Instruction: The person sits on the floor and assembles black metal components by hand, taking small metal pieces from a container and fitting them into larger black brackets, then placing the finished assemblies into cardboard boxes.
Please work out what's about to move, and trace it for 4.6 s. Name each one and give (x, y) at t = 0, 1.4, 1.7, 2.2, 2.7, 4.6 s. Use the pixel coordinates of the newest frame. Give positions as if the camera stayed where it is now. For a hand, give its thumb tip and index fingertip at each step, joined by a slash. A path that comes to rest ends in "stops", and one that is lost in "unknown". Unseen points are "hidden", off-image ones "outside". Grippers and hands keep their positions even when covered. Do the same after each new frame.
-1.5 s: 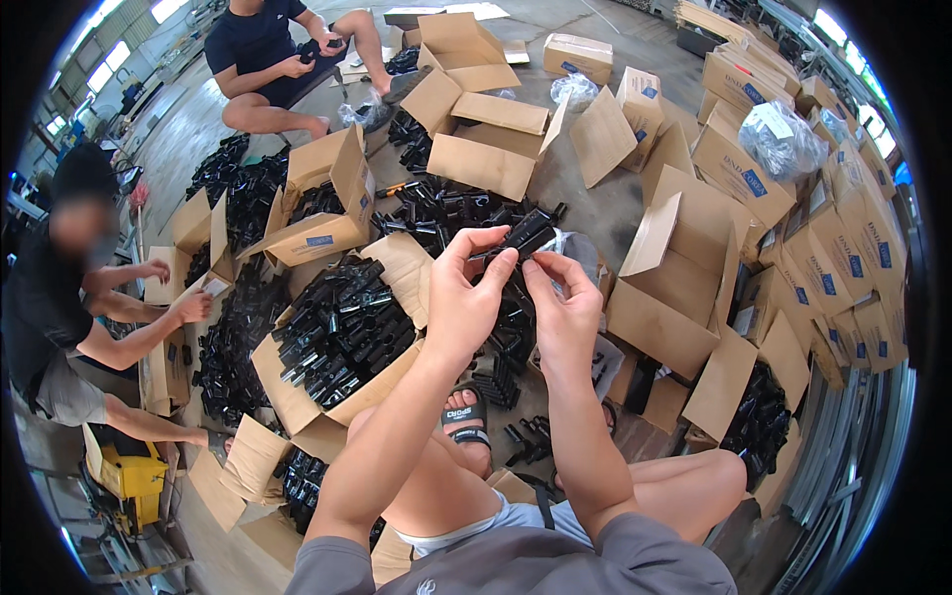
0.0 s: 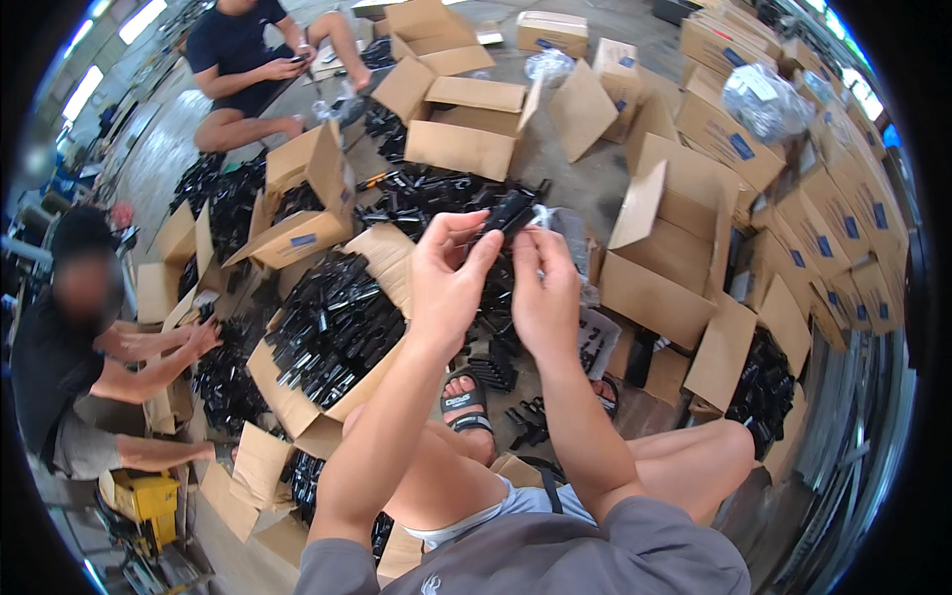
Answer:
left hand: (497, 236)/(486, 220) (501, 288)/(506, 267) (535, 303)/(540, 282) (500, 367)/(498, 356) (505, 395)/(504, 393) (526, 320)/(520, 284)
right hand: (519, 239)/(517, 232) (780, 388)/(772, 392) (685, 382)/(674, 384) (550, 429)/(555, 412) (540, 433)/(552, 418) (564, 321)/(552, 305)

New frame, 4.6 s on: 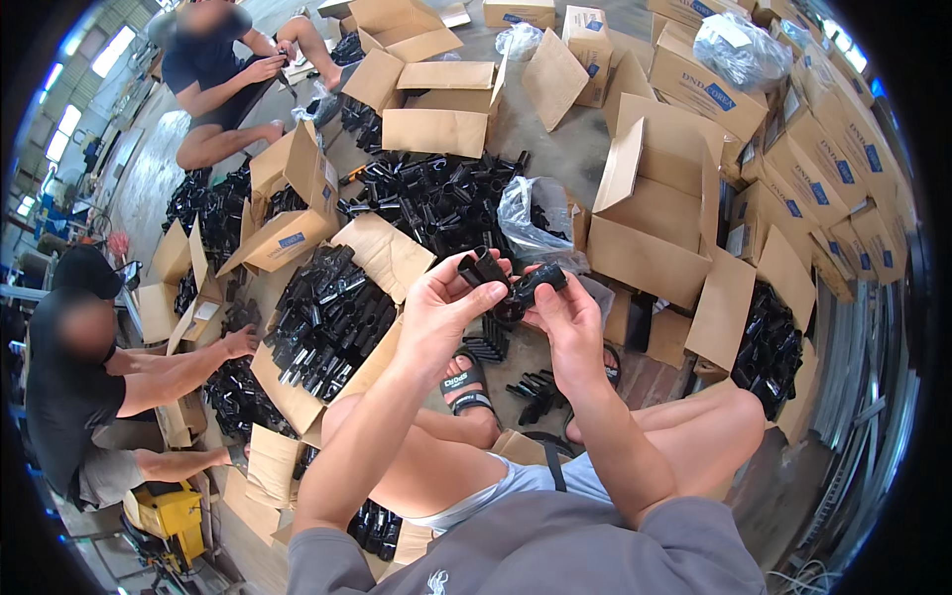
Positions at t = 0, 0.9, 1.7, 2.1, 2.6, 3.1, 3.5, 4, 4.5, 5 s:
black metal pipe joint bracket: (510, 283) (464, 263) (447, 245) (450, 236) (440, 232) (433, 226) (371, 223) (414, 234) (451, 252) (468, 257)
left hand: (497, 288)/(491, 252) (469, 283)/(454, 247) (467, 256)/(448, 225) (463, 244)/(439, 211) (454, 242)/(432, 210) (442, 238)/(418, 209) (369, 208)/(380, 203) (373, 233)/(393, 224) (442, 267)/(424, 224) (459, 272)/(442, 226)
right hand: (539, 286)/(527, 270) (542, 219)/(545, 223) (551, 231)/(553, 230) (554, 229)/(558, 232) (555, 227)/(558, 228) (545, 224)/(548, 223) (539, 194)/(537, 194) (468, 259)/(460, 252) (492, 265)/(482, 260) (498, 269)/(490, 262)

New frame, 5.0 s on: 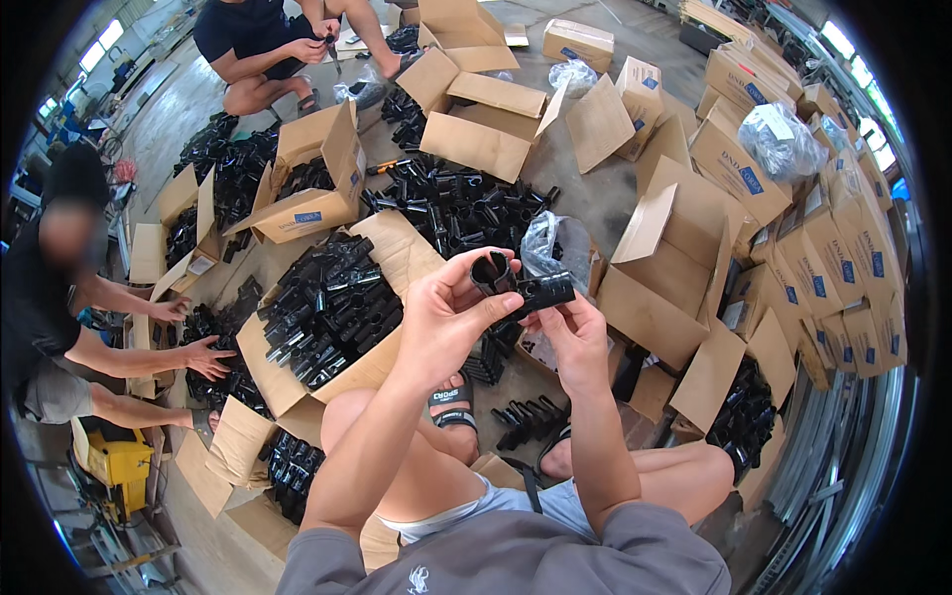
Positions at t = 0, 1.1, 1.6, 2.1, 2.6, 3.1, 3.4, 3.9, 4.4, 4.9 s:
black metal pipe joint bracket: (521, 287) (523, 321) (513, 303) (501, 306) (515, 313) (527, 320) (532, 320) (530, 322) (525, 324) (534, 323)
left hand: (517, 301)/(509, 253) (515, 301)/(531, 301) (497, 284)/(511, 295) (495, 290)/(505, 289) (521, 308)/(521, 292) (531, 320)/(522, 300) (536, 323)/(527, 296) (533, 325)/(525, 300) (541, 327)/(531, 304) (540, 327)/(532, 305)
right hand: (542, 304)/(534, 295) (535, 313)/(533, 304) (584, 311)/(580, 314) (556, 337)/(554, 336) (543, 315)/(542, 310) (537, 321)/(537, 317) (542, 327)/(537, 319) (545, 325)/(537, 320) (539, 325)/(531, 319) (540, 327)/(537, 315)

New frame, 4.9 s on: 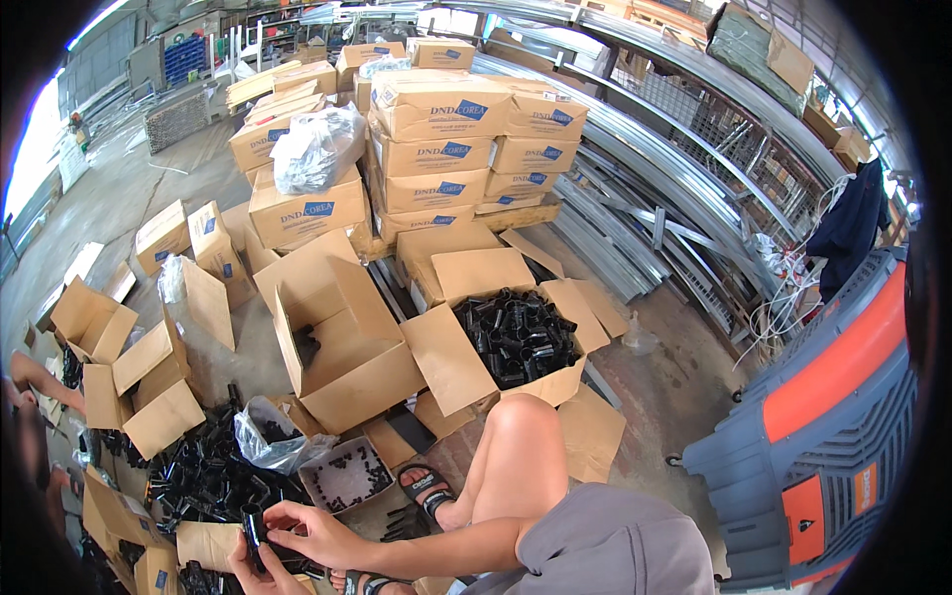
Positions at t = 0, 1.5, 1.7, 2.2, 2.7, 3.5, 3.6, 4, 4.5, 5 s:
black metal pipe joint bracket: (263, 538) (258, 540) (260, 538) (269, 535) (307, 531) (183, 546) (190, 549) (199, 549) (209, 545) (215, 542)
left hand: (261, 543)/(246, 534) (258, 550)/(239, 525) (267, 555)/(241, 527) (286, 540)/(266, 526) (314, 534)/(290, 521) (168, 561)/(182, 551) (176, 564)/(191, 556) (183, 564)/(185, 548) (209, 566)/(183, 548) (214, 565)/(183, 546)
right hand: (271, 534)/(266, 525) (280, 534)/(266, 521) (276, 529)/(267, 519) (271, 421)/(278, 417) (282, 419)/(284, 413) (218, 530)/(212, 521) (213, 543)/(206, 533) (218, 540)/(213, 531) (231, 530)/(224, 526) (238, 528)/(231, 524)

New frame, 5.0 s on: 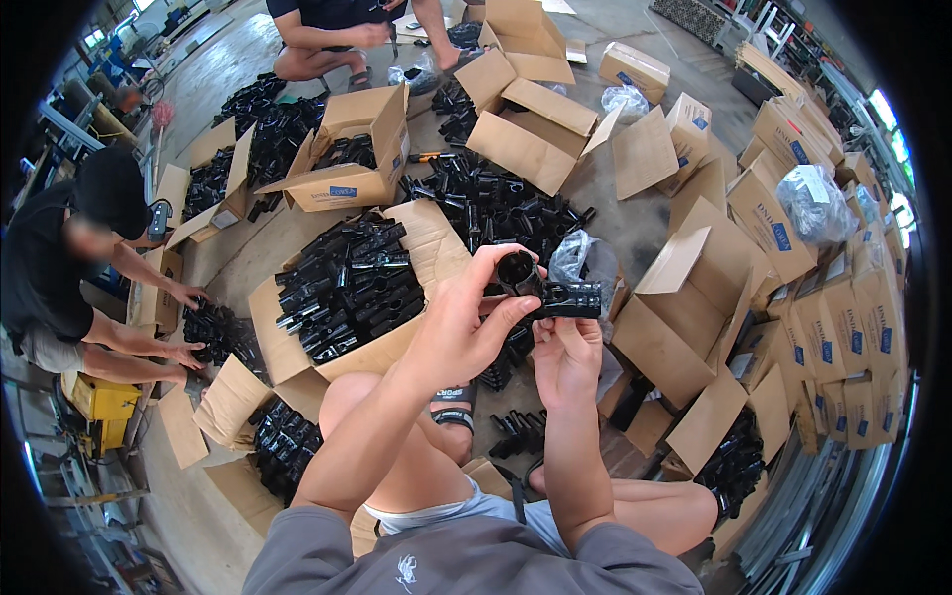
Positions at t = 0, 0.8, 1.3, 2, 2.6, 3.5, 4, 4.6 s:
black metal pipe joint bracket: (547, 290) (555, 299) (561, 322) (531, 303) (531, 300) (556, 310) (569, 305) (577, 306)
left hand: (529, 300)/(532, 255) (536, 316)/(546, 271) (553, 320)/(555, 295) (521, 291)/(535, 292) (515, 288)/(524, 292) (545, 303)/(544, 286) (553, 306)/(557, 281) (558, 308)/(561, 283)
right hand: (567, 310)/(566, 299) (578, 320)/(559, 302) (572, 317)/(560, 315) (616, 338)/(612, 347) (583, 369)/(581, 371) (567, 316)/(569, 305) (579, 314)/(575, 305) (583, 311)/(579, 306)

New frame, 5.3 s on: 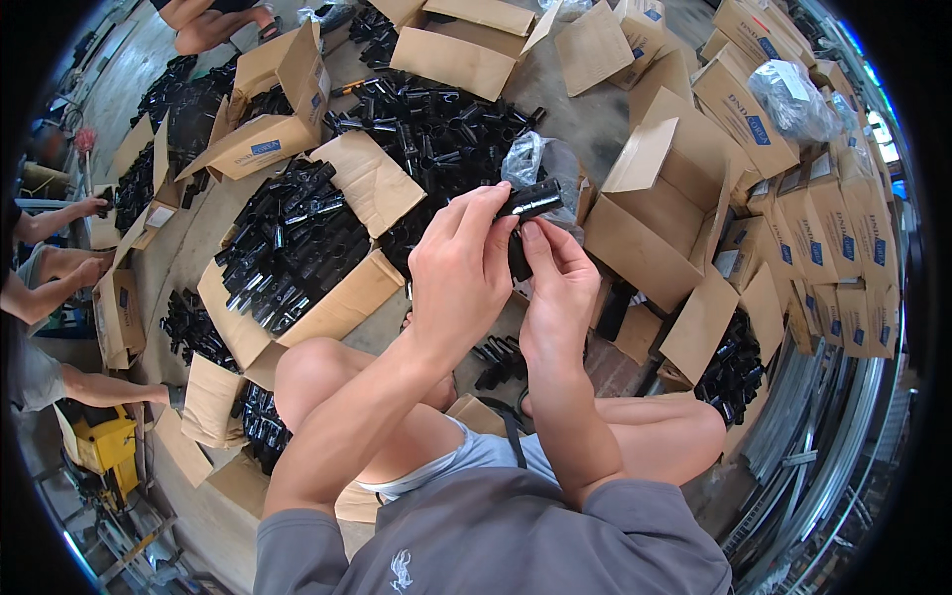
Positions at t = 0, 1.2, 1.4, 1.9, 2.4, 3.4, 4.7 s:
black metal pipe joint bracket: (527, 213) (544, 206) (545, 205) (549, 207) (555, 199) (554, 202) (596, 310)
left hand: (503, 220)/(502, 190) (518, 236)/(506, 192) stops
right hand: (532, 227)/(527, 216) (550, 226)/(540, 213) (550, 224)/(537, 210) (548, 221)/(535, 211) (549, 220)/(536, 204) (547, 223)/(531, 206) (606, 316)/(592, 302)

